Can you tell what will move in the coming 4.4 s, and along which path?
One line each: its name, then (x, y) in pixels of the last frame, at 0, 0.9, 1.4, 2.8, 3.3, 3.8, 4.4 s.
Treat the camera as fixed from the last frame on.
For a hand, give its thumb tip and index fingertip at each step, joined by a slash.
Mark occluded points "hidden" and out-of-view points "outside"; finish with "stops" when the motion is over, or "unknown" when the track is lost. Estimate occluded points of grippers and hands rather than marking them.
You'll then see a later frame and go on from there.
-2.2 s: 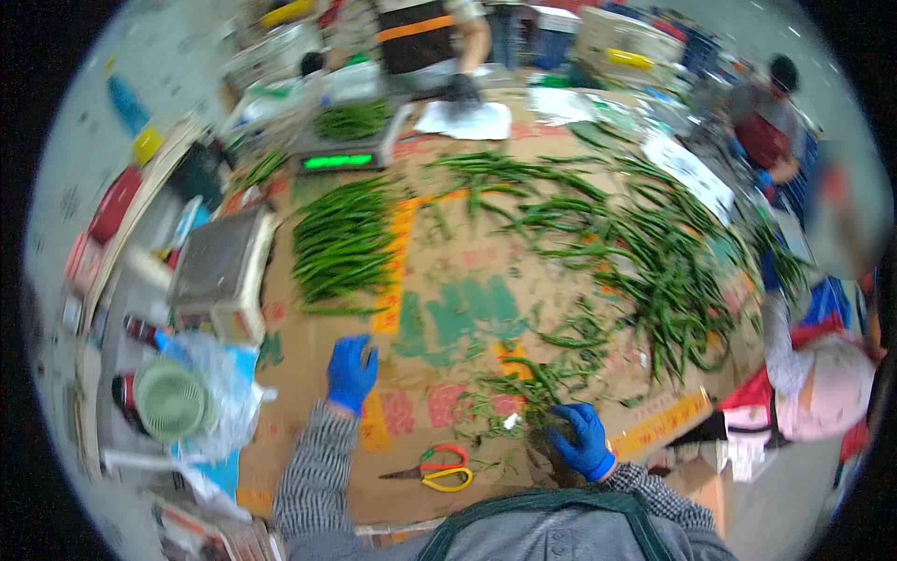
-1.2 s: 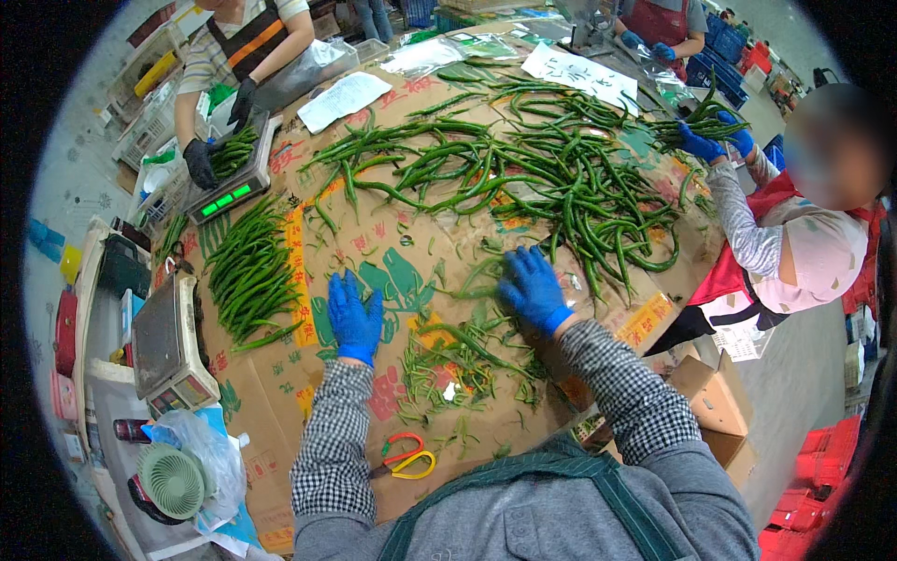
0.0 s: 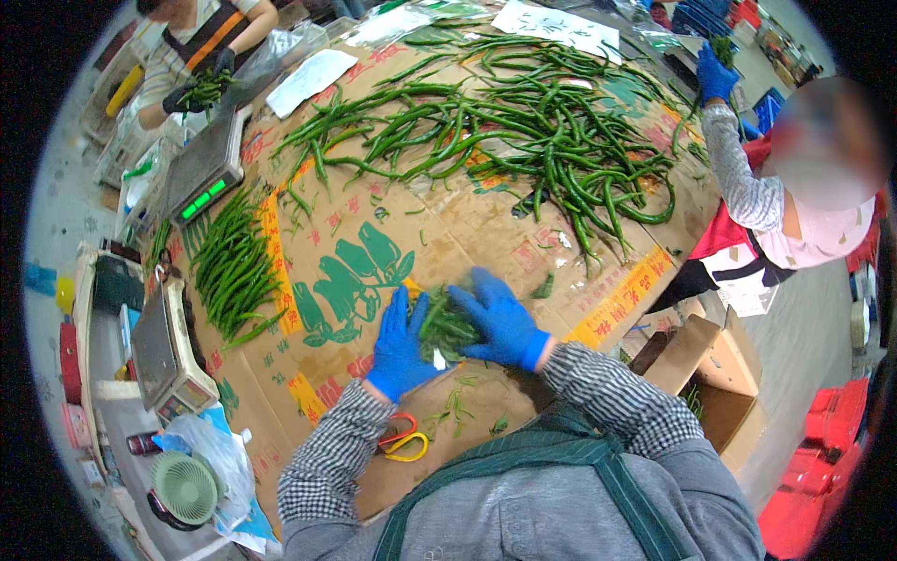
pile of green pepper stems and scraps: (448, 323) (626, 345) hidden (580, 361) stops
small white plastic basket: hidden hidden (647, 348) (602, 387) (584, 401) (549, 430) (549, 430)
left hand: (453, 359)/(422, 296) (659, 347)/(659, 319) (520, 395)/(502, 344) (456, 464)/(462, 439) (462, 452)/(470, 427) (476, 452)/(481, 426) (442, 433)/(435, 417)
right hand: (464, 347)/(454, 288) (654, 362)/(661, 348) (524, 325)/(543, 274) (624, 409)/(622, 401) (581, 431)/(581, 423) (544, 392)/(540, 379) (516, 343)/(513, 336)

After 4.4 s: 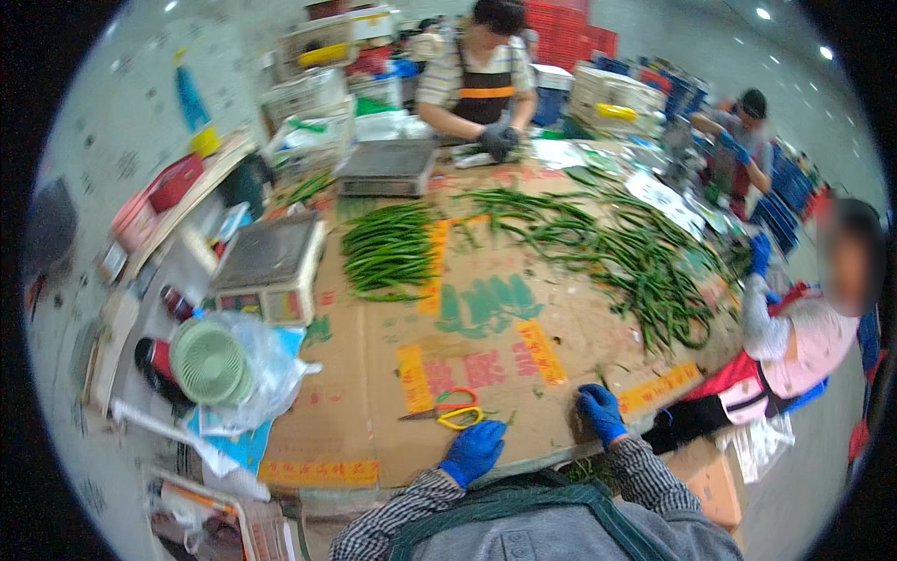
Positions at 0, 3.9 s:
bunch of green peppers: (575, 227) (578, 254)
left hand: (502, 443)/(503, 428) (479, 469)/(488, 447)
right hand: (582, 396)/(581, 392) (611, 215)/(604, 220)

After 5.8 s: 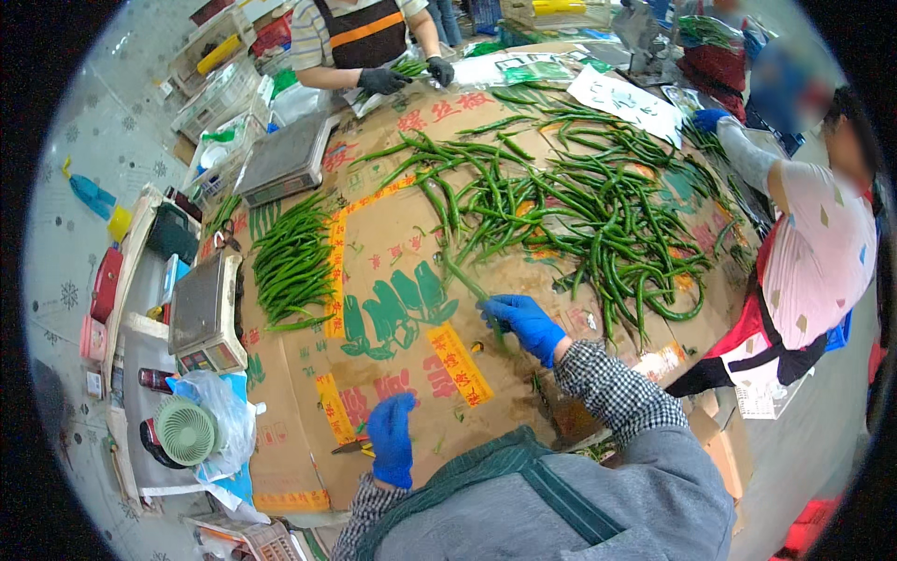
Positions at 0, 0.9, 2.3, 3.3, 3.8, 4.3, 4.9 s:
long curved green pepper: (472, 288) (386, 362) (405, 370) (435, 349) hidden hidden hidden
long green pepper: hidden hidden (556, 253) (431, 322) hidden hidden hidden
slender green pepper: hidden hidden (468, 248) (468, 248) (479, 260) (480, 287) hidden
left hand: (404, 407)/(409, 401) (401, 357)/(414, 350) (415, 361)/(430, 358) (436, 329)/(455, 320) (459, 324)/(472, 323) (443, 347)/(446, 346) (430, 365)/(425, 340)
right hand: (490, 302)/(480, 308) (498, 246)/(486, 241) (544, 279)/(557, 286) (507, 260)/(513, 248) (482, 290)/(481, 274) (453, 323)/(437, 311) (542, 404)/(539, 390)

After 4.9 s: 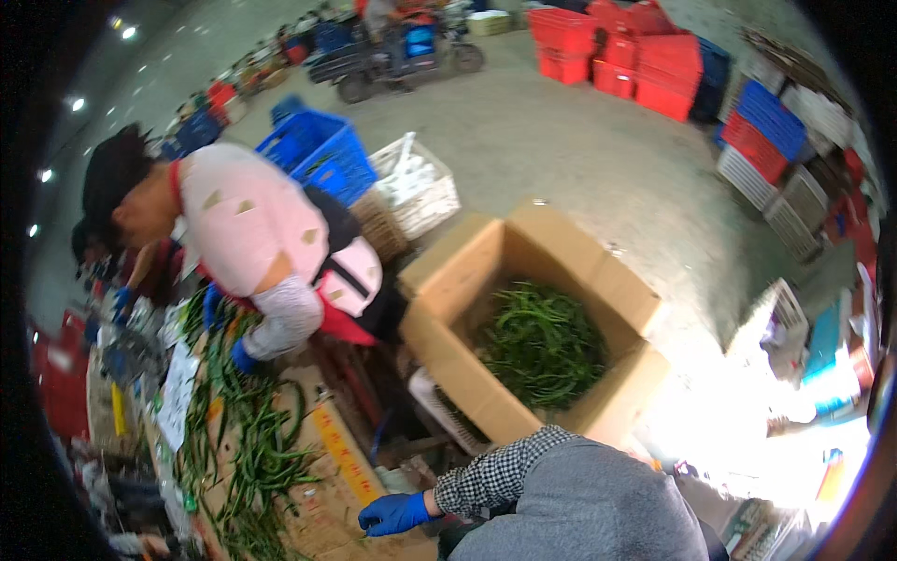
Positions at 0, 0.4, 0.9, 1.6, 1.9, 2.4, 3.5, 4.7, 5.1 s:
blue plastic crate: (772, 119) (772, 119) (772, 119) (772, 119) (768, 106) (742, 87) (645, 94) (650, 106) (650, 106)
left hand: outside (492, 490)/(474, 476) (681, 312)/(668, 300) (709, 160)/(705, 158) (714, 142)/(711, 143) (733, 112)/(730, 121) (659, 110)/(653, 111) (646, 119)/(642, 124) (656, 116)/(656, 121)
right hand: (371, 533)/(367, 529) (569, 455)/(562, 449) (720, 320)/(713, 318) (775, 132)/(776, 131) (776, 106)/(780, 106) (761, 76)/(763, 82) (673, 103)/(674, 106) (678, 146)/(676, 150) (692, 126)/(692, 130)

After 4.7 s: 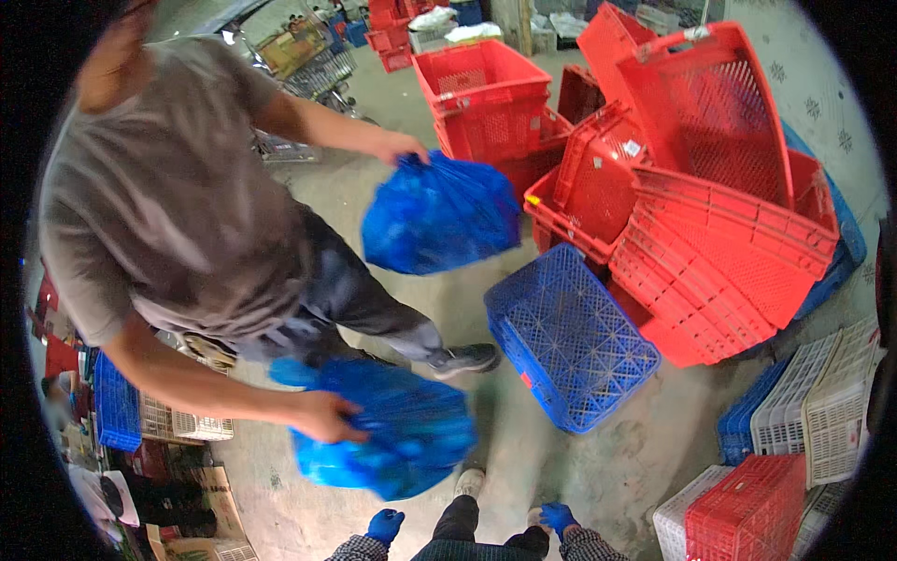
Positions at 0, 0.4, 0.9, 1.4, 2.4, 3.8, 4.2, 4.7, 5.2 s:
left hand: (404, 515)/(394, 513) (409, 536)/(407, 538) outside outside outside unknown
right hand: (539, 513)/(536, 511) (609, 500)/(604, 502) (606, 507)/(599, 508) (551, 500)/(555, 500) outside unknown

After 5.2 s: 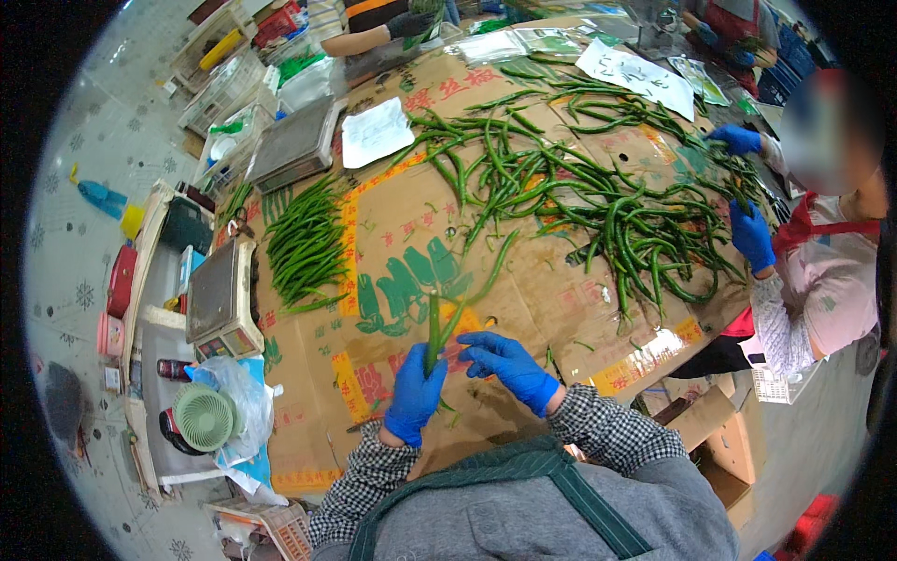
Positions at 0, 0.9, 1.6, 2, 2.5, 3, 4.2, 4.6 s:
long curved green pepper: (443, 341) (532, 334) (678, 504) hidden hidden hidden hidden hidden
long green pepper: (433, 330) (492, 333) (684, 495) hidden hidden hidden hidden hidden
light green pepper: hidden hidden hidden hidden hidden (534, 233) (402, 283) (472, 265)
long green pepper: hidden hidden hidden hidden hidden hidden (479, 198) (493, 281)
left hand: (442, 362)/(438, 353) (496, 342)/(505, 328) (591, 427)/(607, 401) (531, 389)/(534, 366) (455, 369)/(455, 353) (432, 309)/(445, 306) (423, 285)/(438, 279) (505, 289)/(514, 281)
right hand: (474, 352)/(462, 343) (503, 361)/(533, 319) (690, 485)/(711, 477) (608, 289)/(618, 263) (580, 226)/(583, 210) (545, 231)/(534, 210) (536, 235)/(528, 224) (540, 346)/(533, 325)

